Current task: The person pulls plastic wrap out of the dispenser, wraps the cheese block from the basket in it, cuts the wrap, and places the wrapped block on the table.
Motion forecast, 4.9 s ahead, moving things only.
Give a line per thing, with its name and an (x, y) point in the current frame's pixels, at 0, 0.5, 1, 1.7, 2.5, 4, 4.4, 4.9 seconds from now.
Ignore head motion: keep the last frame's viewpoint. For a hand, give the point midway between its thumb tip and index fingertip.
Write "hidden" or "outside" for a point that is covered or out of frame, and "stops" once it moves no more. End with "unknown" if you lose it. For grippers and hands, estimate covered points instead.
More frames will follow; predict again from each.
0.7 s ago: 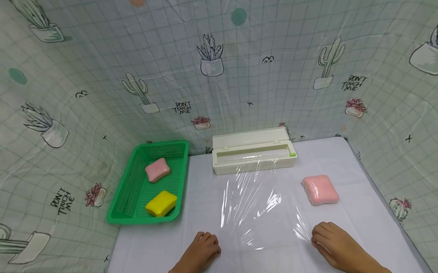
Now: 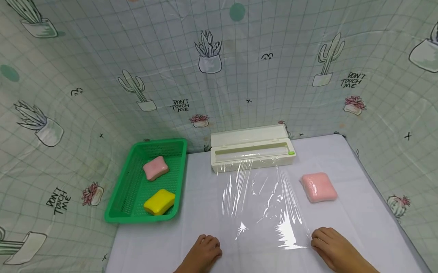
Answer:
yellow cheese block: (159, 202) (159, 202) (159, 202) (159, 202) (163, 202) (163, 186) (163, 181) (199, 187)
left hand: (222, 253) (221, 257) (216, 239) (174, 191) (169, 197) (167, 186) (167, 180) (202, 188)

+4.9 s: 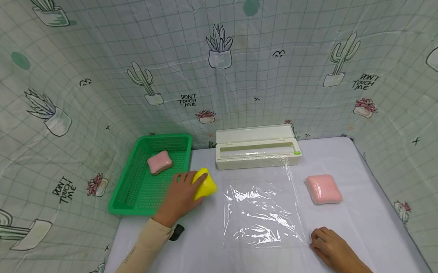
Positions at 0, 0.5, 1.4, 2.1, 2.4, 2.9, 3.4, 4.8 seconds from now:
yellow cheese block: (204, 184) (241, 200) (264, 215) (262, 218) (259, 218) (259, 218) (259, 218) (259, 212)
clear plastic wrap sheet: (262, 206) (262, 206) (262, 206) (262, 206) (262, 206) (262, 201) (264, 197) (263, 195)
left hand: (207, 185) (243, 201) (268, 217) (265, 219) (243, 234) (231, 240) (229, 226) (257, 223)
right hand: (312, 245) (311, 246) (311, 246) (311, 246) (311, 246) (311, 245) (312, 233) (270, 224)

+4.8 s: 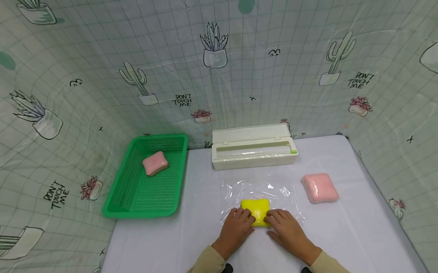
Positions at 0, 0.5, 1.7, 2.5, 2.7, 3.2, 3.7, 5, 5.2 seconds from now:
yellow cheese block: (256, 212) (256, 213) (256, 196) (254, 187) (254, 182) (252, 179) (254, 178) (264, 175) (264, 175)
clear plastic wrap sheet: (259, 196) (259, 195) (258, 182) (255, 181) (254, 180) (253, 178) (259, 179) (243, 180) (243, 180)
left hand: (254, 223) (254, 222) (252, 192) (249, 188) (249, 183) (248, 180) (253, 179) (265, 168) (270, 166)
right hand: (267, 224) (265, 219) (264, 191) (257, 187) (258, 182) (258, 179) (284, 158) (289, 152) (288, 153)

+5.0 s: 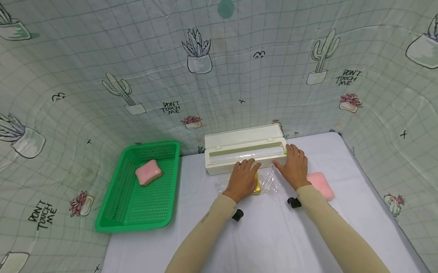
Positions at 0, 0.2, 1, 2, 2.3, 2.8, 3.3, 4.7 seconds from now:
green slide cutter of the dispenser: (285, 152) (285, 152) (285, 152) (285, 152) (286, 154) (278, 155) (275, 155) (244, 158)
left hand: (259, 170) (263, 168) (276, 160) (286, 152) (283, 152) (276, 154) (274, 153) (244, 158)

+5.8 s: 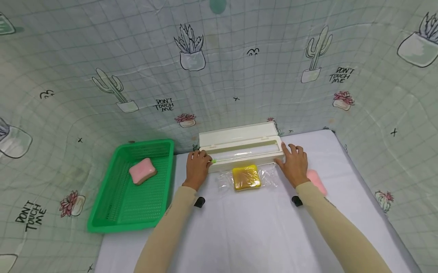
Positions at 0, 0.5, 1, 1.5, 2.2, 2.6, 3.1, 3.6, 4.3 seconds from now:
yellow cheese block: (246, 177) (246, 177) (246, 177) (246, 177) (246, 177) (246, 177) (244, 180) (243, 184) (239, 192)
clear plastic wrap sheet: (247, 177) (247, 177) (247, 177) (243, 179) (244, 182) (243, 182) (241, 182) (242, 186) (237, 195)
green slide cutter of the dispenser: (214, 162) (204, 162) hidden hidden (206, 162) stops
left hand: (214, 161) (204, 162) (220, 164) (218, 164) (217, 179) (220, 182) (240, 180) (245, 182) (255, 200)
right hand: (279, 150) (280, 151) (277, 153) (275, 159) (278, 171) (277, 175) (258, 177) (252, 186) (264, 189)

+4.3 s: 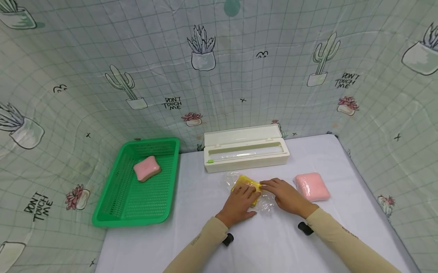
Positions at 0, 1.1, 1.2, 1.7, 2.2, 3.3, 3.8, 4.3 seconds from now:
left hand: (258, 201) (249, 201) (248, 198) (250, 196) (247, 200) (237, 177) (239, 173) (246, 185)
right hand: (268, 190) (259, 198) (259, 198) (253, 190) (253, 197) (250, 171) (247, 175) (250, 184)

